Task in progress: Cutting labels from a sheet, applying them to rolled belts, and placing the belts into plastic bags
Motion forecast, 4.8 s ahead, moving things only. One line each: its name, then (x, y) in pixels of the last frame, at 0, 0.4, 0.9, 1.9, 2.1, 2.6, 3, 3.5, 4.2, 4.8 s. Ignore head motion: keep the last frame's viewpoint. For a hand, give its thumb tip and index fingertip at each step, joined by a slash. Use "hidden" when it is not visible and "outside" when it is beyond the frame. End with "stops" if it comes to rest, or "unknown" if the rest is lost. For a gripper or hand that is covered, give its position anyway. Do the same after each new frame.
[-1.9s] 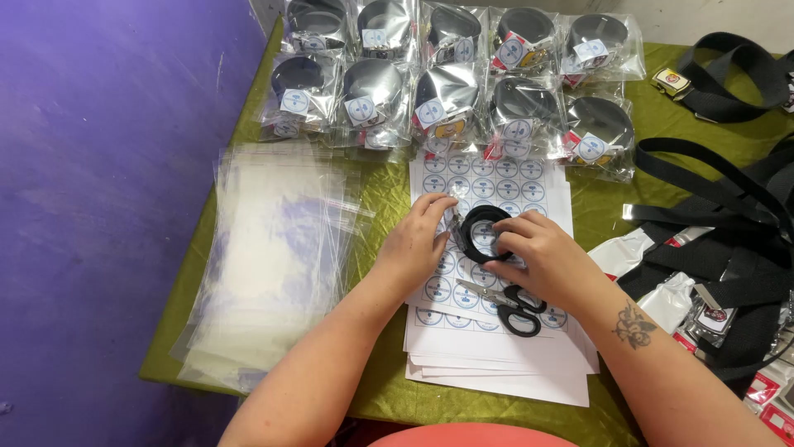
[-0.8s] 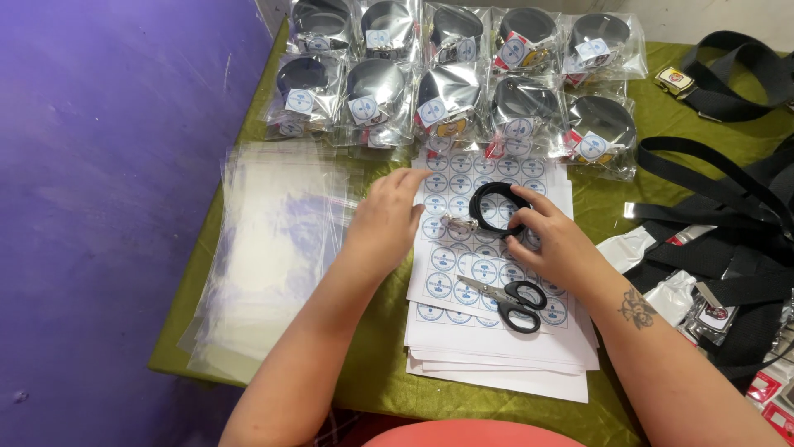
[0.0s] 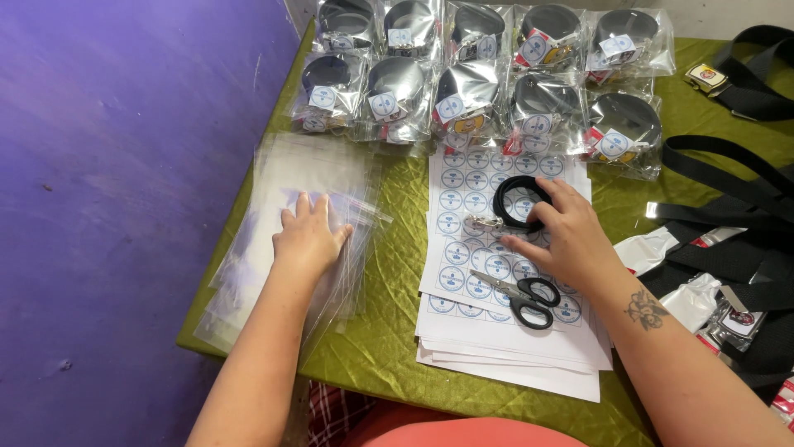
rolled black belt with metal buckle: (517, 205) (519, 205) (525, 206) (557, 185) (544, 183) (521, 195) (530, 193) (532, 198) (520, 198) (539, 195)
clear plastic bag: (304, 255) (310, 246) (320, 197) (420, 232) stops
left hand: (347, 227)/(321, 201) (341, 225)/(340, 226) (330, 196)/(327, 188) (500, 234)/(495, 202) (525, 218)/(510, 184) (505, 205)/(509, 202) (506, 206)/(516, 204) (513, 213)/(526, 213) (488, 191)/(491, 172) (506, 243)/(486, 239)
right hand: (507, 237)/(533, 221) (504, 233)/(527, 224) (508, 230)/(536, 228) (551, 194)/(569, 212) (548, 198)/(561, 220) (528, 216)/(538, 202) (522, 231)/(558, 164) (518, 228)/(539, 180) (519, 231)/(529, 207) (531, 219)/(542, 205)

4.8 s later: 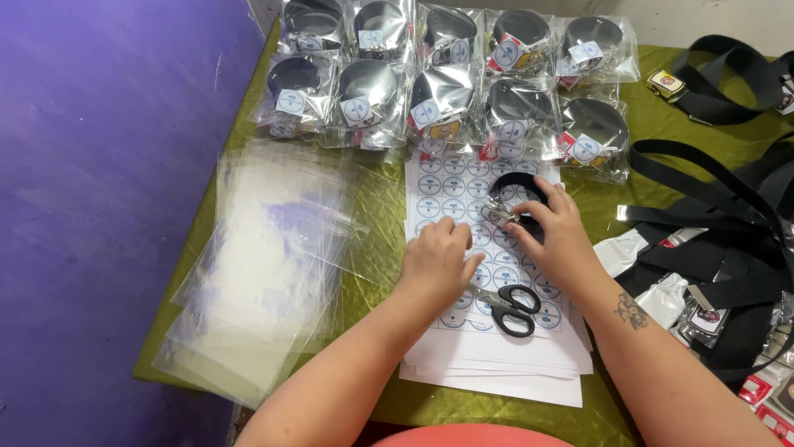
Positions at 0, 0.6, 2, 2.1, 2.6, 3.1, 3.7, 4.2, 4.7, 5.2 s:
rolled black belt with metal buckle: (515, 204) (520, 196) (538, 176) (538, 177) (494, 209) (510, 195) (502, 198) (513, 189) (538, 181) (519, 220)
clear plastic bag: (397, 248) (402, 240) (427, 179) (465, 192) (465, 183) (569, 248) (419, 172) (440, 152) (477, 66) (439, 163)
left hand: (483, 254)/(463, 250) (440, 240)/(448, 228) (458, 218)/(477, 209) (490, 240)/(505, 236) (491, 240)/(502, 235) (533, 275)/(539, 271) (382, 173)/(370, 149) (385, 195)/(402, 142) (421, 151)/(443, 113) (431, 225)/(445, 179)
right hand: (507, 228)/(518, 214) (510, 215)/(524, 207) (530, 210)/(544, 199) (528, 211)/(541, 198) (493, 236)/(496, 223) (498, 243)/(508, 214) (494, 230)/(502, 215) (506, 220)/(516, 205) (532, 218)/(542, 204) (508, 273)/(523, 245)

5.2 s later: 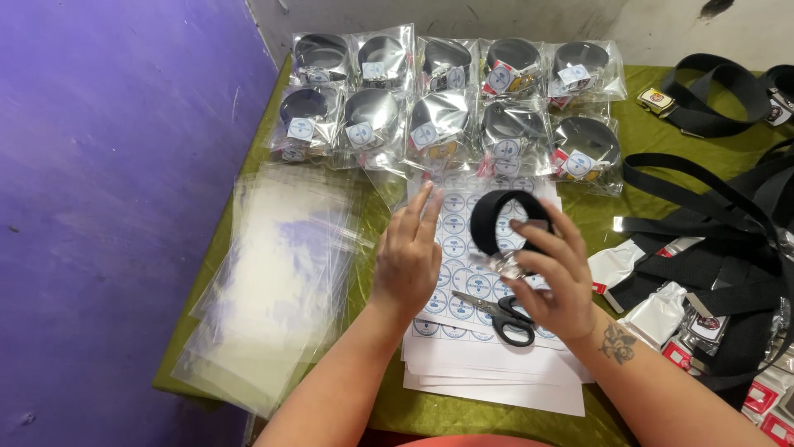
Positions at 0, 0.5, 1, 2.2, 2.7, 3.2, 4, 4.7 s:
rolled black belt with metal buckle: (509, 231) (498, 218) (478, 224) (480, 222) (475, 225) (463, 219) (478, 224) (468, 223)
clear plastic bag: (434, 180) (451, 199) (466, 218) (483, 233) (504, 264) (489, 256) (501, 256) (496, 250)
left hand: (429, 238)/(441, 194) (458, 249)/(468, 207) (502, 290)/(533, 259) (464, 256)/(483, 239) (488, 254)/(492, 246) (443, 233)/(453, 234) (459, 245)/(461, 218) (454, 240)/(466, 221)
right hand: (499, 281)/(514, 254) (487, 246)/(497, 233) (480, 251)/(485, 240) (478, 261)/(481, 242) (474, 264)/(477, 247) (474, 259)/(467, 233) (474, 262)/(479, 247) (472, 263)/(468, 244)

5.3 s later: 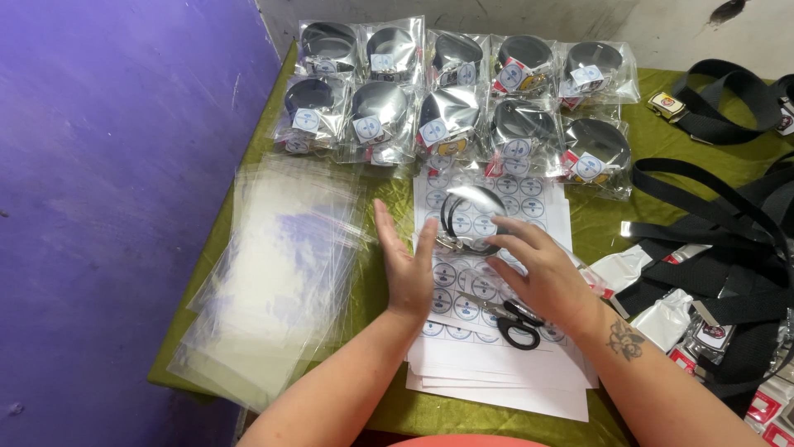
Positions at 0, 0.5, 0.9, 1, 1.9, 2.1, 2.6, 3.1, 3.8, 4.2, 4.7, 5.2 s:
rolled black belt with metal buckle: (473, 221) (455, 218) (452, 209) stops
clear plastic bag: (509, 242) (502, 234) (498, 217) stops
black-handled scissors: (509, 318) (509, 318) (509, 318) (509, 318) (509, 318) (509, 317) (574, 267) (585, 257) (580, 256) (516, 289) (514, 281) (513, 277)
white label with blue round logo: hidden hidden hidden hidden hidden hidden hidden (524, 260) (531, 255) (505, 229) (525, 251) (527, 254)
white label with blue round logo: hidden hidden hidden hidden hidden hidden hidden (496, 265) (496, 261) (467, 240) (488, 260) (490, 261)
left hand: (431, 218)/(378, 203) (421, 230)/(423, 220) (420, 222)/(413, 208) (417, 217)/(412, 203) (454, 272)/(455, 271) (448, 275)/(458, 264) (486, 305)/(468, 276) (482, 267)/(480, 260) (504, 269)/(500, 267) (474, 248)/(461, 251) (494, 266)/(478, 269) (497, 268)/(480, 272)
right hand: (489, 258)/(485, 237) (523, 245)/(514, 231) (637, 191)/(649, 168) (624, 192)/(623, 178) (545, 320)/(543, 299) (523, 330)/(520, 306) (589, 280)/(572, 266) (547, 272)/(562, 257) (544, 275)/(555, 264) (519, 340)/(492, 320) (516, 330)/(490, 316) (518, 327)/(491, 312)

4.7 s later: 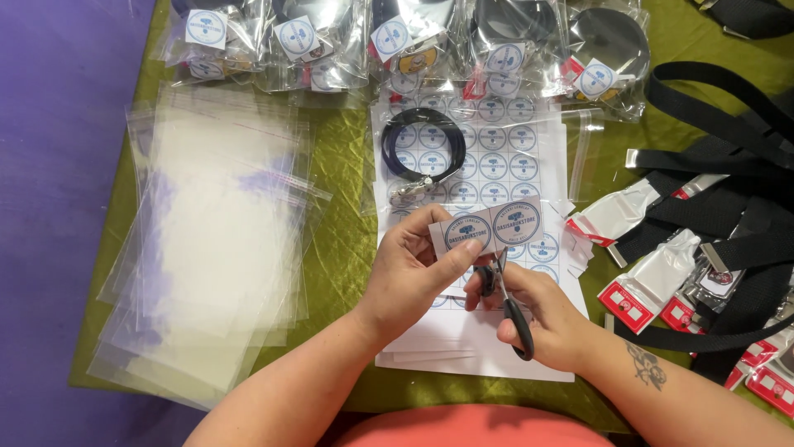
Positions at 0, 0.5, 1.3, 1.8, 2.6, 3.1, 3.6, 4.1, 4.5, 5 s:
black-handled scissors: (504, 296) (505, 292) (501, 287) (497, 283) (497, 281) stops
white label with blue round logo: (516, 223) (519, 228) (516, 224) (514, 222) (515, 225) (504, 228) (506, 232) (506, 232) (510, 236) (499, 234)
right hand: (503, 329)/(470, 293) (506, 326)/(471, 288) (500, 320)/(478, 303) (489, 311)/(479, 306) (482, 304)/(484, 305) (475, 308)/(482, 306) (477, 307)/(483, 304) (478, 306)/(485, 305) stops

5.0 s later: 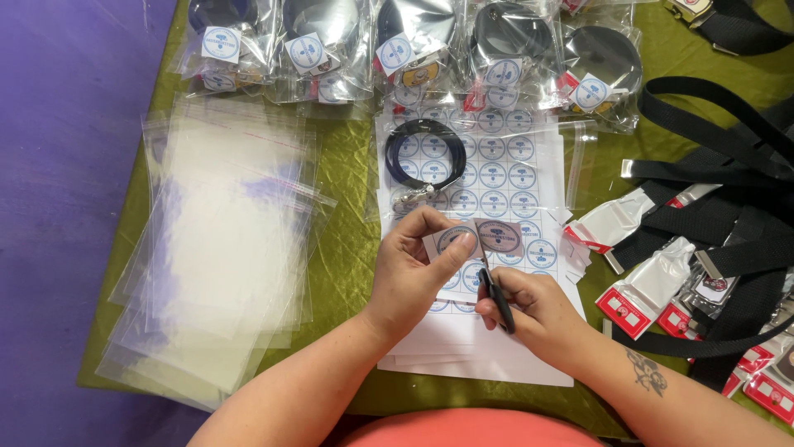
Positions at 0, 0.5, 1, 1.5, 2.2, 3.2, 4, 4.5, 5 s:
clear plastic bag: (481, 163) (481, 163) (481, 163) (481, 163) (478, 172) (485, 182) (489, 184) (492, 184) (494, 188)
white label with blue round logo: (499, 237) (477, 219) (513, 263) (597, 171) (454, 187) (406, 200) stops
white label with blue round logo: (454, 245) (438, 221) (471, 256) (447, 267) stops
left hand: (468, 238)/(454, 241) (450, 223)/(437, 203) (484, 266)/(491, 243) (413, 211)/(386, 160) (390, 215)/(384, 172) (402, 220)/(388, 168) (401, 221)/(390, 168) (404, 222)/(392, 171) (406, 222)/(393, 174)
right hand: (476, 303)/(485, 309) (514, 294)/(527, 280) (520, 268)/(520, 257) (610, 172)/(606, 172) (474, 183)/(467, 179) (429, 210)/(433, 205) (442, 193)/(429, 199) (440, 204)/(420, 210) (449, 203)/(428, 209)

